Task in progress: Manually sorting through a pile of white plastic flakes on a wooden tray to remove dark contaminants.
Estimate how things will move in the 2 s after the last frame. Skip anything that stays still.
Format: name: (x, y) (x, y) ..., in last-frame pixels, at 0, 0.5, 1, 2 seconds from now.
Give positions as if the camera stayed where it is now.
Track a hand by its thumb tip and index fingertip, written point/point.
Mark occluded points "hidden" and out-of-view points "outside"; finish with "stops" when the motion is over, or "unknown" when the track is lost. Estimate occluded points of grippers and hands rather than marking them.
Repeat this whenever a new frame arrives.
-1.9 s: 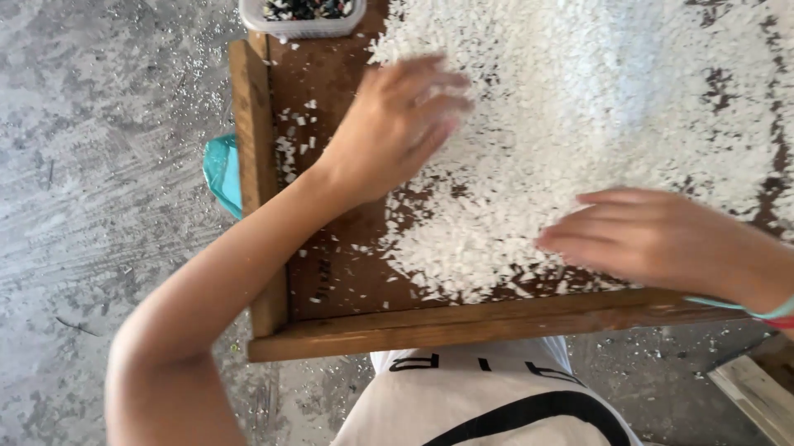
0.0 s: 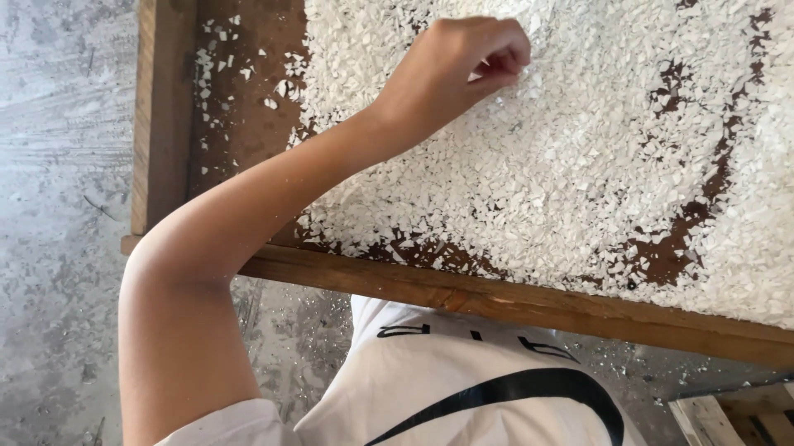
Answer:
left hand: (513, 73)/(514, 71) (424, 18)/(415, 10) unknown

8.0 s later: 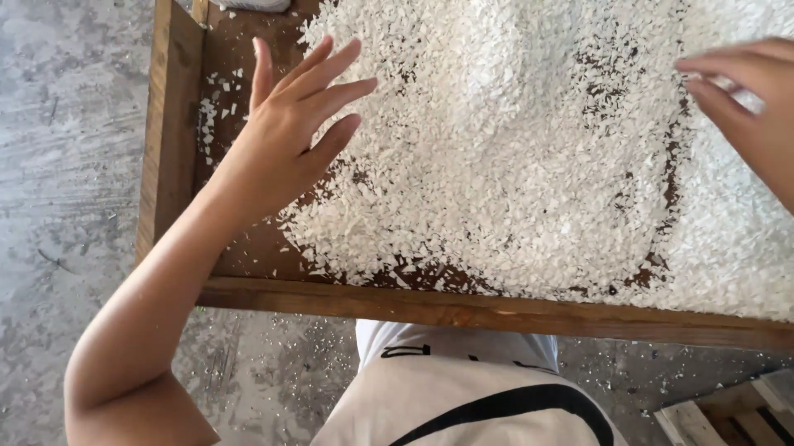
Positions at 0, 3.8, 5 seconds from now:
small white plastic chip: hidden (576, 196) (604, 231)
left hand: (355, 119)/(373, 86) (565, 205)/(570, 197) (593, 234)/(600, 229)
right hand: (689, 82)/(677, 59) (731, 264)/(732, 223) (608, 227)/(617, 226)

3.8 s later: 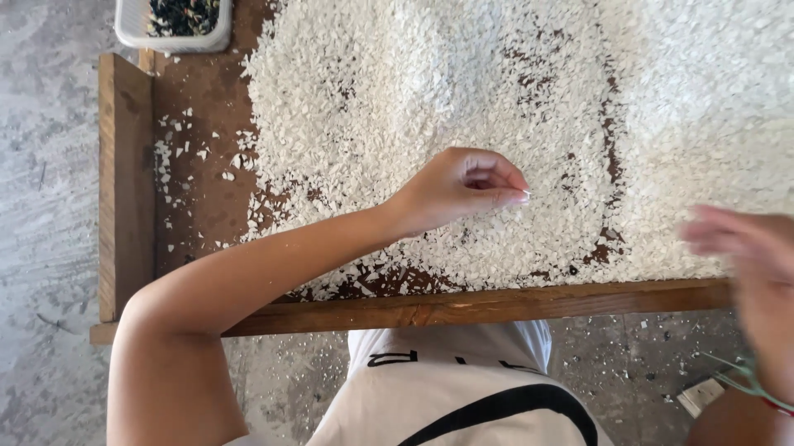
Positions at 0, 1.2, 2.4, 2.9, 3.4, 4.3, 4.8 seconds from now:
pile of white plastic flakes: (428, 130) (428, 130) (428, 130) (428, 130) (428, 130) (403, 123) (411, 147)
small white plastic chip: (526, 195) (550, 224) hidden hidden hidden hidden hidden
left hand: (517, 204)/(522, 196) (539, 229)/(547, 223) (290, 77)/(292, 77) (154, 41)/(136, 39) (141, 318)/(160, 295) (184, 320)/(214, 280) (165, 323)/(188, 278)
right hand: (681, 239)/(672, 200) (554, 220)/(560, 218) (560, 199)/(566, 188) (188, 51)/(200, 57) (357, 79)/(348, 62) (287, 211)/(295, 133) (254, 231)/(260, 155)

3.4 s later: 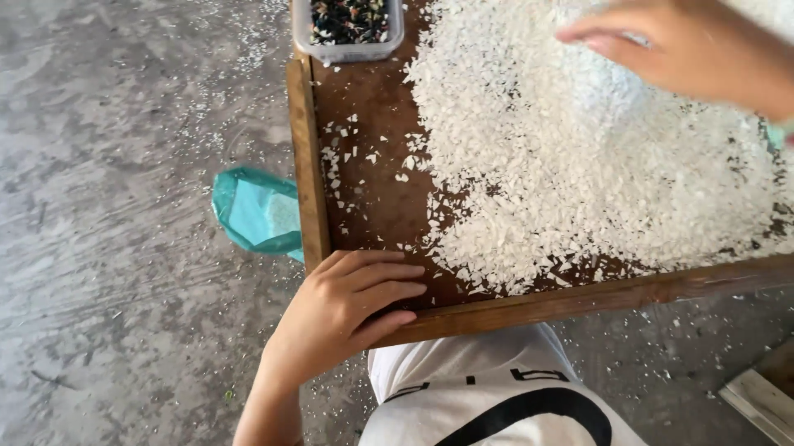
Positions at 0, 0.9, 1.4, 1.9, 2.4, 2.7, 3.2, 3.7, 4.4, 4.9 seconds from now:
pile of white plastic flakes: (589, 149) (566, 118) (583, 138) (584, 149) (566, 141) (559, 179) (557, 158) (559, 159) (568, 130) (549, 130)
left hand: (416, 311)/(424, 286) (429, 316)/(432, 276) (425, 318)/(432, 270) (427, 322)/(434, 278) (426, 314)/(433, 275) (430, 316)/(437, 275) (427, 314)/(433, 273) (426, 312)/(432, 271) (434, 305)/(444, 265) (661, 179)/(657, 129)
right hand: (613, 61)/(585, 49) (526, 195)/(509, 122) (494, 217)/(472, 147) (470, 149)/(483, 82) (432, 169)/(411, 111) (479, 99)/(478, 53) (475, 280)/(430, 216) (452, 95)/(438, 43) (510, 280)/(466, 266) outside

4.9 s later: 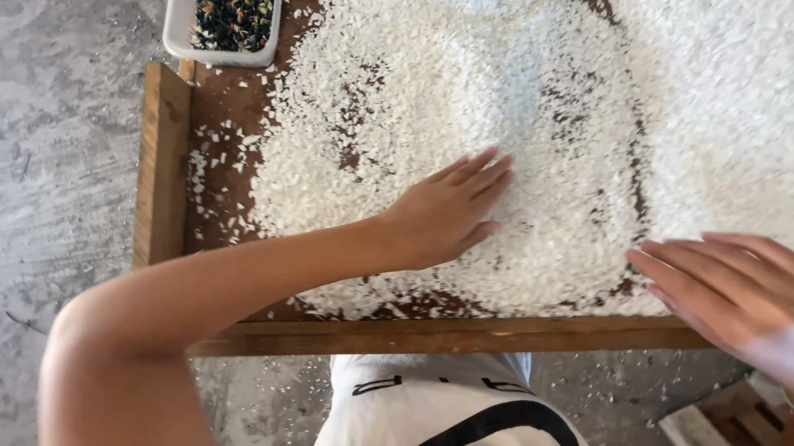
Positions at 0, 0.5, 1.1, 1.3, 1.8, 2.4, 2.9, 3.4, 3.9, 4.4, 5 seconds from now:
pile of white plastic flakes: (447, 155) (460, 162) (476, 169) (481, 172) (456, 168) (477, 173) (447, 169) (424, 160) (421, 166) (435, 167) (439, 163)
left hand: (497, 228)/(507, 176) (598, 215)/(603, 159) (610, 189)/(629, 144) (615, 289)/(642, 242) (621, 82)/(627, 38) (475, 228)/(507, 181) (349, 207)/(374, 205) (339, 248)/(363, 241) (338, 234)/(362, 228) (331, 241)/(361, 237) (324, 214)/(351, 211)
right hand: (662, 298)/(630, 256) (766, 281)/(752, 248) (782, 300)/(764, 262) (782, 296)/(764, 267) outside/(771, 252) (716, 256)/(701, 213) (387, 172)/(400, 103) (418, 187)/(422, 119) (413, 182)/(421, 112) (470, 151)/(511, 92) (478, 158)/(490, 106)

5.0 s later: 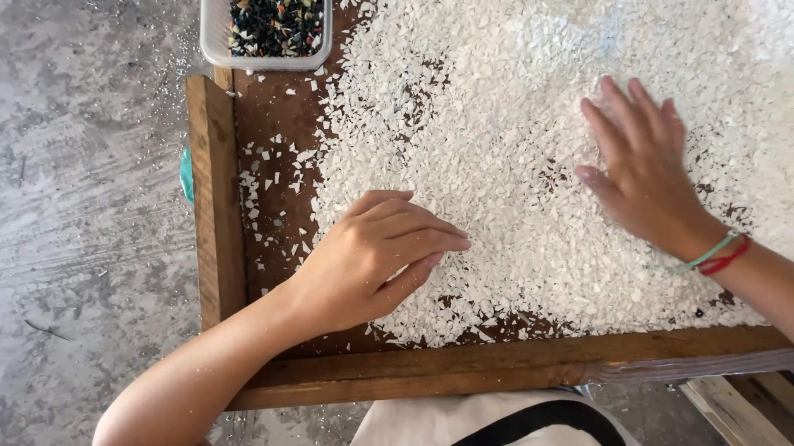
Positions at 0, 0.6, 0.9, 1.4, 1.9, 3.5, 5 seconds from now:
small off-white flake: hidden hidden (613, 83) (668, 76) (648, 98) hidden hidden
left hand: (439, 253)/(466, 247) (438, 254)/(464, 249) (438, 253)/(465, 247) (434, 240)/(458, 235) (457, 261)/(476, 260) (442, 279)/(443, 273) (450, 234)/(460, 228)
right hand: (580, 165)/(586, 102) (604, 96)/(602, 81) (618, 87)/(621, 81) (675, 86)/(662, 105) (655, 107)/(643, 113) outside unknown

